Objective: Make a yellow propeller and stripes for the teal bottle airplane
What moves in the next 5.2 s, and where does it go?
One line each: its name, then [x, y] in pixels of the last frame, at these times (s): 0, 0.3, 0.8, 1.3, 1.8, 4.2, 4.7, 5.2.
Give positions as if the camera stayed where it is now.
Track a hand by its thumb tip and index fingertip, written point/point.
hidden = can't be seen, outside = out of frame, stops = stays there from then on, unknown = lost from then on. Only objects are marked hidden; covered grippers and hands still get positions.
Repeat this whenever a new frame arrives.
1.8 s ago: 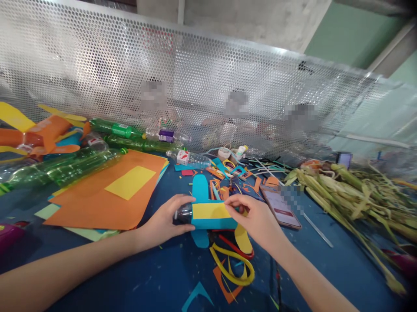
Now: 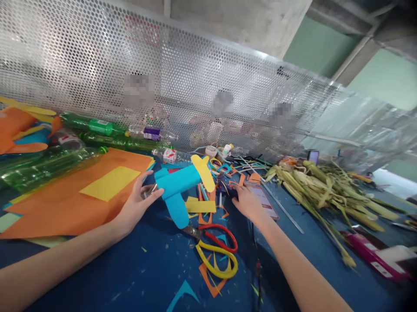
dark blue hot glue gun: [233, 191] [232, 186] [244, 175] [245, 176] [246, 177] [258, 177] [260, 177] [239, 186]
left hand: [161, 188]/[153, 172] [166, 194]/[161, 177] stops
right hand: [237, 196]/[233, 186] [232, 193]/[233, 184] [237, 178]/[234, 176] [238, 177]/[235, 178] [239, 175]/[237, 179] [247, 175]/[243, 178] [249, 175]/[246, 179] [224, 184]/[220, 189]

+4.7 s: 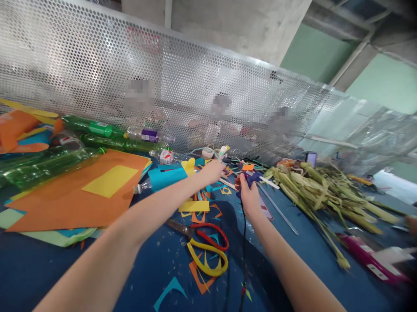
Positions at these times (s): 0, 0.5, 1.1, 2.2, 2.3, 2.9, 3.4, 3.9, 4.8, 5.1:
dark blue hot glue gun: [251, 177] [217, 185] [163, 197] [157, 192] [160, 192] [162, 190] [169, 187] [169, 189] [169, 188] [176, 182]
right hand: [241, 175]/[239, 179] [215, 183]/[211, 188] [176, 197]/[179, 210] [170, 193]/[176, 210] [173, 193]/[179, 209] [172, 194]/[178, 209] [180, 191]/[188, 208] [178, 193]/[184, 208] [180, 192]/[188, 208] [189, 185]/[195, 202]

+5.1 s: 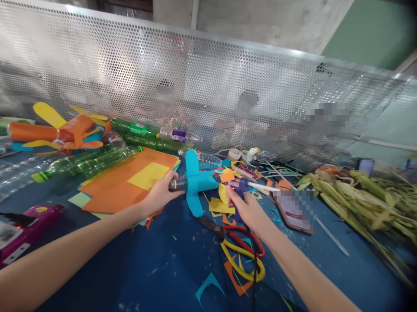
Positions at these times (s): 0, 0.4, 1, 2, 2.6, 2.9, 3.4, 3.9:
teal bottle airplane: [199, 181] [194, 171] [196, 171] hidden [201, 186] stops
yellow paper strip: [222, 207] [222, 207] [222, 207] [212, 177] [202, 179] stops
dark blue hot glue gun: [238, 185] [262, 184] [245, 209] stops
left hand: [183, 191]/[178, 182] [179, 182]/[171, 176] [179, 182]/[171, 176] unknown
right hand: [226, 186]/[231, 203] [258, 190]/[260, 186] [255, 207]/[252, 195] [223, 174]/[223, 173] [212, 175]/[212, 175] stops

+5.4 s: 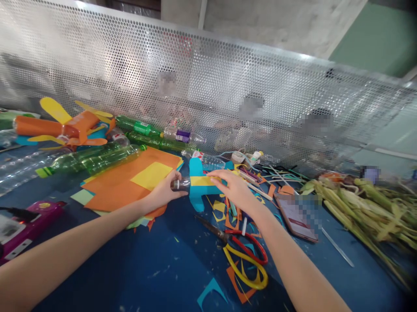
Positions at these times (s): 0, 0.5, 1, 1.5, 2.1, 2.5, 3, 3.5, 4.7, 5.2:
teal bottle airplane: [203, 187] [206, 188] [204, 187] [206, 184] [210, 186] [210, 186] [208, 184] [213, 194] [210, 195] [210, 189]
yellow paper strip: [205, 181] [206, 183] [203, 185] [207, 184] [211, 193] [211, 193] [209, 184] [213, 195] [210, 194] [209, 188]
left hand: [187, 193]/[181, 182] [188, 194]/[181, 183] [190, 193]/[186, 179] [197, 185]/[192, 169] [201, 194]/[196, 173] [202, 194]/[196, 174] [198, 188]/[193, 172] [202, 194]/[198, 176] [199, 194]/[198, 180] [198, 187]/[196, 175]
right hand: [211, 181]/[205, 178] [216, 184]/[213, 180] [213, 187]/[210, 181] [222, 175]/[220, 174] [219, 181]/[223, 183] [219, 182]/[220, 182] [225, 171]/[224, 173] [230, 173]/[225, 172] [247, 169]/[243, 169] [240, 172]/[238, 172]

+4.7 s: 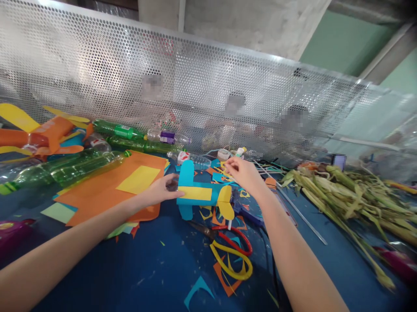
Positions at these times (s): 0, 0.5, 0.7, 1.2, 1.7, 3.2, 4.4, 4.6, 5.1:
teal bottle airplane: [195, 194] [194, 189] stops
yellow paper strip: [195, 193] [194, 187] [192, 187] [191, 181] [194, 182] [189, 179] stops
dark blue hot glue gun: [240, 210] [240, 210] [240, 210] [240, 210] [240, 210] [240, 210] [261, 188] [239, 197] [213, 196]
right hand: [228, 166]/[225, 166] [222, 169]/[220, 169] [201, 188]/[198, 186] [206, 184]/[201, 175] [205, 186]/[201, 179] [222, 168]/[218, 159] [245, 192]/[243, 195] [227, 198]/[224, 209] [205, 198]/[211, 210]

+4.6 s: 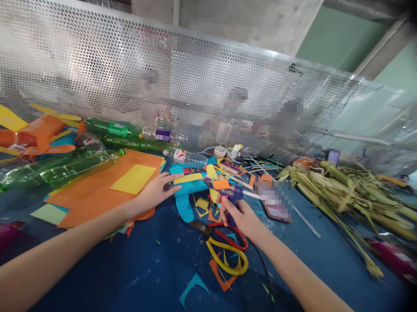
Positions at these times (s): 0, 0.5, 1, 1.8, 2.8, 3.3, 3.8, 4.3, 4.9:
dark blue hot glue gun: [231, 193] [208, 192] [205, 190] [221, 187] [198, 195] [211, 192] [222, 188] [224, 188] [238, 197]
right hand: [222, 195]/[219, 205] [200, 196]/[206, 207] [196, 193]/[201, 204] [210, 190]/[215, 202] [189, 200]/[193, 213] [201, 195]/[207, 212] [211, 191]/[218, 208] [214, 190]/[219, 207] [238, 201]/[242, 196]

